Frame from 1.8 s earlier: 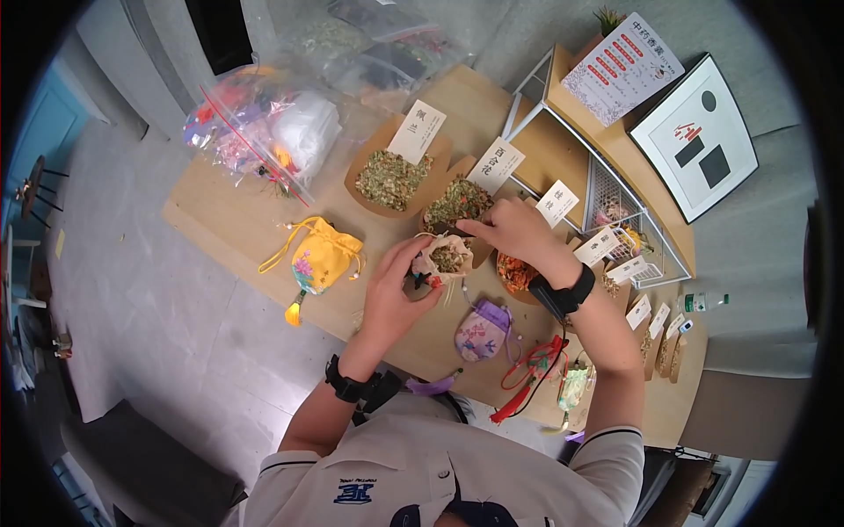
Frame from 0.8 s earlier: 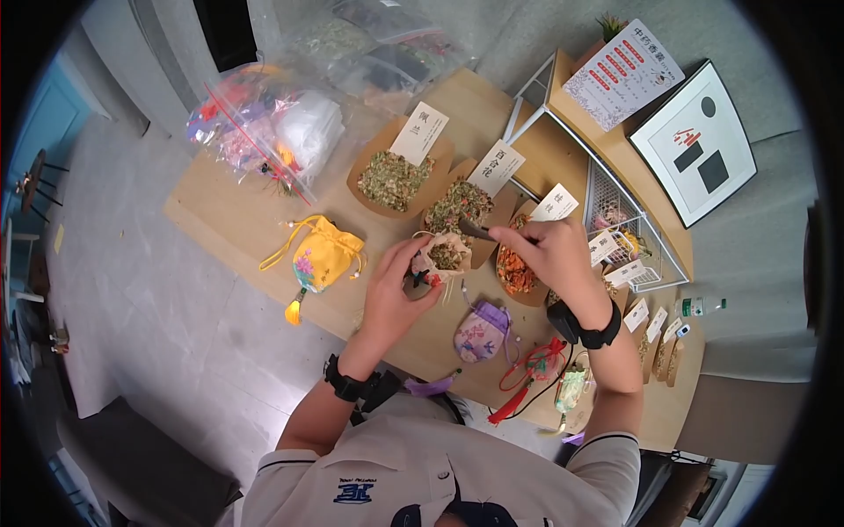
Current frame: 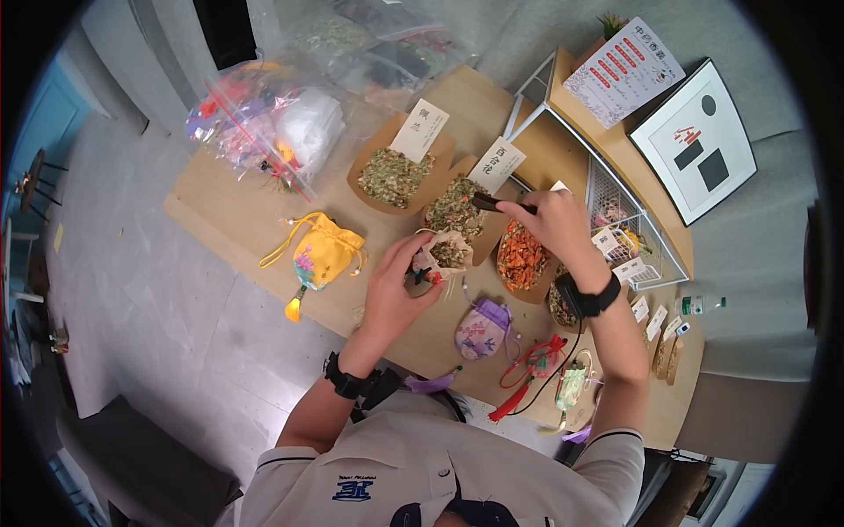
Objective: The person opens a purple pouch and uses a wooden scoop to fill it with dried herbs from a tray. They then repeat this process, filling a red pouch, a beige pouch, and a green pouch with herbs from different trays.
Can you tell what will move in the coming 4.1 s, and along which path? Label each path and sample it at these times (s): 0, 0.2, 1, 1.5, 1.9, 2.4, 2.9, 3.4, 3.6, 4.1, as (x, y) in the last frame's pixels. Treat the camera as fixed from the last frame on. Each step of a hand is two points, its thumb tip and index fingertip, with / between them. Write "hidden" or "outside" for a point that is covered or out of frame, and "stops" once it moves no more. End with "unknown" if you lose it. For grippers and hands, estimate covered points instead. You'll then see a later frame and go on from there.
dark wooden tongs: (501, 206) (483, 198) (469, 229) (483, 215) (480, 240) (475, 249) (495, 209) (479, 231) (475, 234) (485, 218)
right hand: (500, 210)/(528, 212) (481, 198)/(507, 204) (462, 232)/(498, 236) (481, 221)/(516, 227) (486, 248)/(527, 253) (474, 262)/(519, 259) (498, 209)/(524, 213) (473, 241)/(508, 235) (469, 241)/(507, 242) (485, 220)/(516, 228)

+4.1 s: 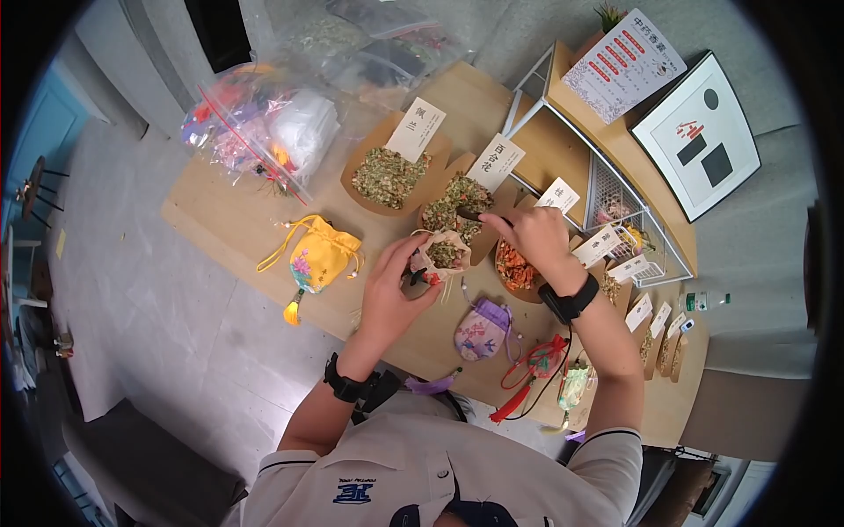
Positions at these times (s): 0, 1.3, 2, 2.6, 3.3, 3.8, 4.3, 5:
dark wooden tongs: (484, 217) (468, 242) (488, 243) (469, 210) (469, 221) (491, 216) (474, 248) (493, 232)
right hand: (483, 219)/(516, 227) (466, 253)/(514, 249) (489, 257)/(528, 244) (466, 209)/(497, 207) (467, 226)/(499, 226) (496, 222)/(527, 226) (475, 265)/(519, 255) (494, 228)/(529, 228)

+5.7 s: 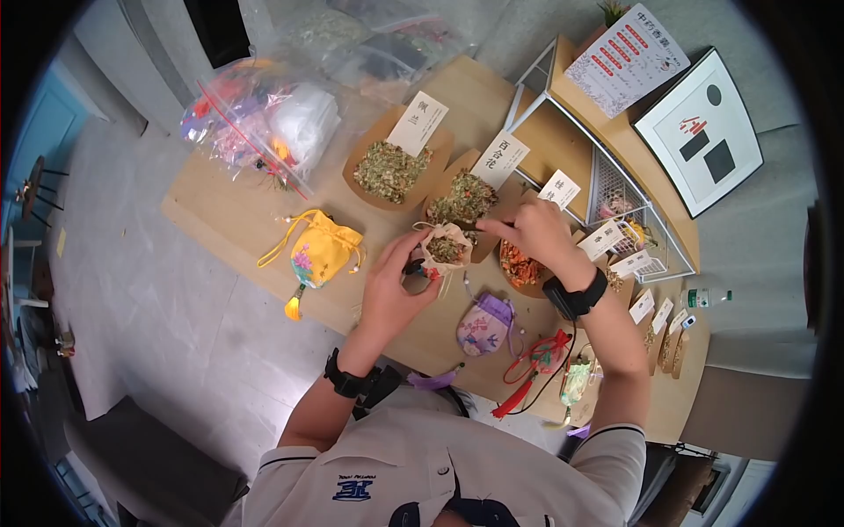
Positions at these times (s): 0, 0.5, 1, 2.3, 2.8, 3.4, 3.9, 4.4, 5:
dark wooden tongs: (481, 227) (482, 234) (496, 217) (476, 211) (477, 243) (470, 201) (494, 213) (472, 226) (479, 206)
right hand: (480, 228)/(504, 226) (486, 239)/(515, 235) (497, 220)/(528, 223) (474, 214)/(508, 222) (476, 251)/(522, 256) (465, 204)/(497, 208) (493, 214)/(529, 219) (469, 225)/(505, 229) (479, 206)/(511, 219)

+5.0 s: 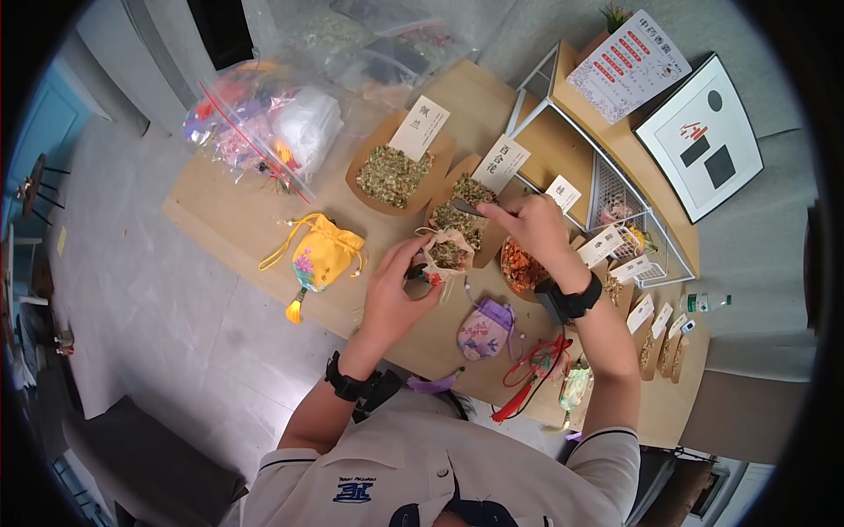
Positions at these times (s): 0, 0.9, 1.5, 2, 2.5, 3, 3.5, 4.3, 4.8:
beige floral drawstring pouch: (442, 257) (442, 257) (443, 257) (444, 257) (442, 257) (441, 260) (440, 260) (432, 259) (440, 279)
dark wooden tongs: (480, 211) (495, 211) (476, 227) (474, 226) (488, 247) (479, 253) (480, 258) (486, 220) (499, 225)
left hand: (437, 285)/(428, 236) (437, 284)/(428, 235) (438, 284)/(429, 235) (438, 286)/(429, 238) (436, 284)/(428, 234) (436, 284)/(427, 236) (437, 285)/(428, 236) (436, 281)/(419, 232) (439, 303)/(426, 249)
right hand: (480, 211)/(512, 224) (493, 216)/(522, 217) (467, 232)/(502, 230) (472, 231)/(509, 239) (489, 254)/(531, 264) (478, 267)/(525, 266) (477, 269)/(516, 264) (487, 234)/(512, 222) (468, 286)/(462, 272)

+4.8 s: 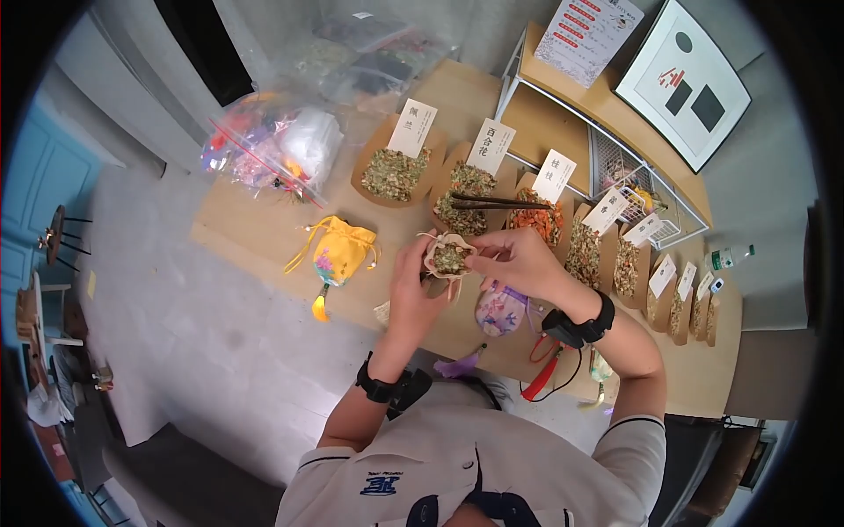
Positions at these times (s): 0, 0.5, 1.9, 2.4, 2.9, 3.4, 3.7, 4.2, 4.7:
beige floral drawstring pouch: (447, 258) (455, 280) (456, 279) (459, 272) (463, 267) (463, 272) (465, 273) (469, 262) (464, 263)
left hand: (452, 283)/(430, 232) (427, 294)/(408, 258) (437, 263)/(431, 257) (438, 266)/(438, 260) (450, 263)/(445, 263) (446, 260)/(440, 258) (448, 264)/(447, 255) (448, 276)/(453, 242) (436, 267)/(439, 253)
right hand: (472, 260)/(467, 249) (478, 270)/(469, 260) (481, 285)/(473, 269) (485, 269)/(483, 264) (484, 269)/(484, 266) (487, 276)/(485, 271) (484, 268)/(484, 271) (484, 249)/(487, 262) (473, 293)/(479, 274)

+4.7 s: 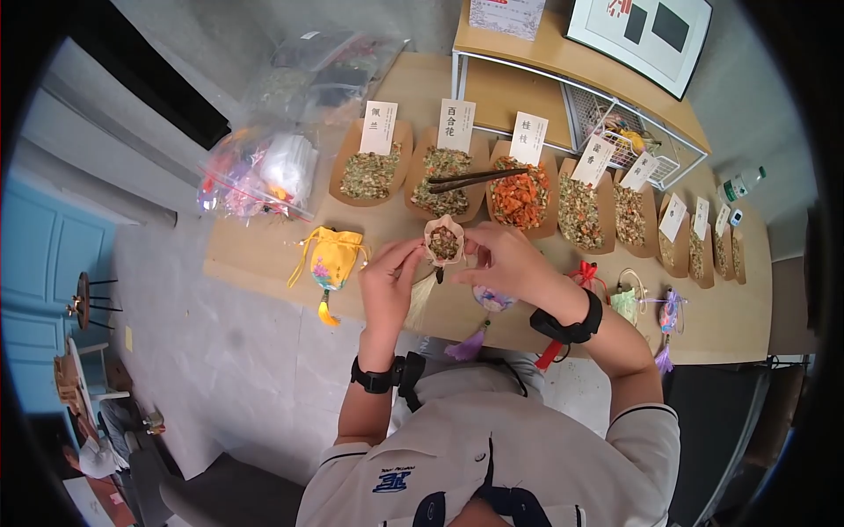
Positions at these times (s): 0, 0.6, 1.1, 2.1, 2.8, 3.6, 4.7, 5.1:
beige floral drawstring pouch: (444, 244) (445, 256) (437, 258) (447, 296) (436, 273) stops
left hand: (418, 254)/(418, 239) (421, 265)/(421, 255) (399, 264)/(398, 257) (367, 267)/(369, 286) (377, 237)/(382, 244) (373, 262)/(364, 254) (401, 278)/(377, 252) (383, 317)/(379, 304)
right hand: (456, 272)/(460, 252) (467, 268)/(466, 262) (488, 258)/(477, 266) (521, 289)/(523, 302) (483, 276)/(489, 281) (517, 268)/(516, 260) (615, 346)/(614, 340) (610, 357)/(614, 348)

